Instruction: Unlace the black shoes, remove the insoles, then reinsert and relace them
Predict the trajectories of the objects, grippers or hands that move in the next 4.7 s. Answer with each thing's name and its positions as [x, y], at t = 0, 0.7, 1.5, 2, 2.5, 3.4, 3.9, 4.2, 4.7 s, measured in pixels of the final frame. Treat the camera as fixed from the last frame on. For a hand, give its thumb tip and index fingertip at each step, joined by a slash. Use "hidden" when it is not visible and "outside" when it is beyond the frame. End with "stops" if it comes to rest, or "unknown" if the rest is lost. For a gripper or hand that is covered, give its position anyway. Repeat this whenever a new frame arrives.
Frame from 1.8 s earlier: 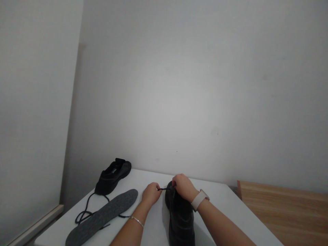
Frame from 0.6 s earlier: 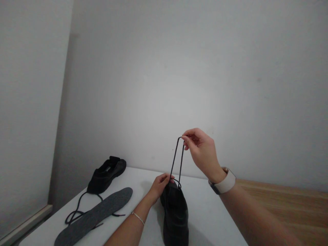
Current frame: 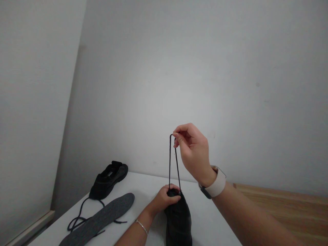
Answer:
black shoelace: [175, 154] [177, 153] [178, 185] [176, 193] stops
left hand: [181, 198]/[181, 191] [176, 180]/[170, 168] [151, 145]/[155, 145] [161, 175]/[163, 177] [169, 196]/[167, 195] stops
right hand: [177, 134]/[174, 136] [180, 132]/[180, 134] [215, 145]/[215, 149] [189, 191]/[187, 192] [186, 196]/[186, 198] [185, 196]/[186, 198] stops

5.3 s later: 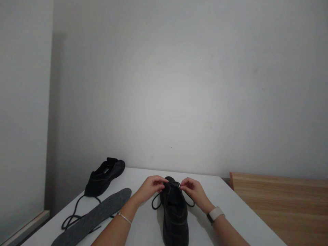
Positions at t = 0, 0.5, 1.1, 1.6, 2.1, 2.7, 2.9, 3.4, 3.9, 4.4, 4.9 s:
black shoelace: [173, 184] [170, 184] [167, 183] [167, 183] [181, 157] [173, 156] [174, 154] [178, 183] [177, 183] [176, 187] [177, 186]
left hand: [166, 187]/[168, 183] [167, 182]/[168, 184] [168, 184]/[168, 184] [166, 187]/[168, 183] [165, 187]/[168, 183] [178, 163]/[179, 166] [176, 157]/[177, 164] [151, 150]/[151, 155] [154, 169]/[154, 170] [166, 192]/[165, 193] [166, 190]/[166, 192]
right hand: [180, 187]/[182, 187] [176, 192]/[174, 185] [174, 185]/[169, 184] [171, 183]/[169, 184] [187, 141]/[187, 143] [171, 140]/[173, 141] [178, 137]/[178, 139] [211, 158]/[216, 165] [202, 172]/[199, 172] [185, 189]/[185, 191] [185, 189]/[186, 192]

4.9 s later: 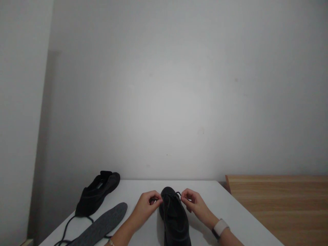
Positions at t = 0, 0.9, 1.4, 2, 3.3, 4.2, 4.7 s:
black shoelace: [173, 195] [173, 196] [174, 196] [173, 196] [168, 198] [171, 186] [176, 192]
left hand: [163, 201]/[163, 203] [162, 201]/[163, 203] [164, 201]/[165, 202] [163, 200]/[166, 202] [165, 199]/[165, 202] [168, 195]/[170, 195] [164, 174]/[166, 176]
right hand: [181, 197]/[183, 201] [181, 198]/[182, 200] [181, 198]/[182, 201] [182, 198]/[179, 199] [178, 202]/[174, 202] [175, 184]/[173, 186] [188, 160]/[188, 160]

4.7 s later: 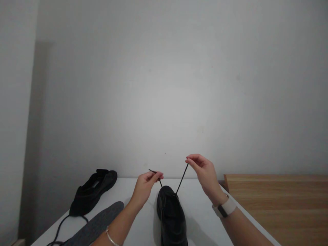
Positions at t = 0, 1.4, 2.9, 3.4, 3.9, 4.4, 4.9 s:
black shoelace: [174, 193] [170, 189] [172, 198] [172, 197] [170, 198] [170, 199] [172, 203]
left hand: [161, 174]/[163, 176] [164, 172]/[167, 176] [159, 204]/[164, 206] [159, 203]/[165, 205] [160, 204]/[164, 207] [161, 202]/[167, 204] [168, 210]/[171, 205]
right hand: [187, 160]/[186, 159] [186, 172]/[185, 174] [184, 202]/[180, 201] [184, 203]/[180, 202] [179, 200]/[177, 201] [178, 200]/[176, 202] [177, 211]/[174, 205]

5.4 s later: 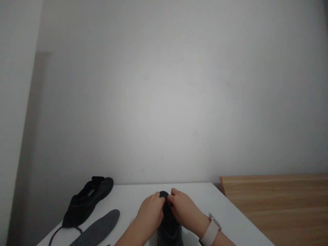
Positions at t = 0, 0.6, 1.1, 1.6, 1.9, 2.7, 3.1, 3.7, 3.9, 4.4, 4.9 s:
black shoelace: [166, 202] [165, 194] [164, 188] [164, 189] [162, 188] [165, 190] [162, 187] [163, 189] [162, 190] [161, 194] [162, 191]
black shoe: [169, 223] [163, 222] stops
left hand: [158, 209]/[164, 210] [164, 179]/[162, 181] [160, 177]/[160, 177] [164, 184]/[165, 188] [163, 185]/[164, 187] [164, 189]/[164, 188] [162, 188]/[164, 186] [162, 187]/[160, 193] [160, 187]/[156, 195] [156, 186]/[149, 195] [161, 187]/[160, 193]
right hand: [175, 207]/[169, 209] [170, 176]/[170, 179] [171, 177]/[170, 179] [164, 180]/[164, 181] [165, 184]/[165, 183] [169, 182]/[166, 188] [165, 188]/[162, 188] [168, 183]/[166, 187] [170, 183]/[168, 187] [169, 185]/[170, 190] [161, 193]/[161, 192]

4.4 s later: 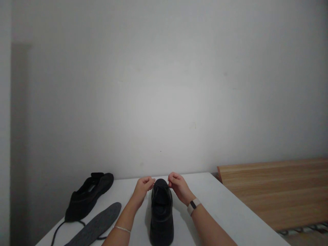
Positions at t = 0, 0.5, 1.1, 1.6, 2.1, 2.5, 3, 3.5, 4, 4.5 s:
left hand: [156, 179]/[150, 187] [161, 179]/[160, 184] [162, 183]/[164, 185] [161, 183]/[163, 187] [166, 188]/[166, 189] [164, 182]/[165, 187] [162, 183]/[163, 184] [164, 186]/[163, 185] [161, 186]/[162, 184] [161, 185]/[163, 183]
right hand: [169, 177]/[170, 181] [161, 184]/[161, 184] [167, 176]/[165, 178] [168, 175]/[167, 178] [165, 177]/[165, 178] [165, 179]/[164, 175] [166, 182]/[164, 178] [167, 180]/[165, 182] [164, 185]/[165, 187] [165, 183]/[163, 184]

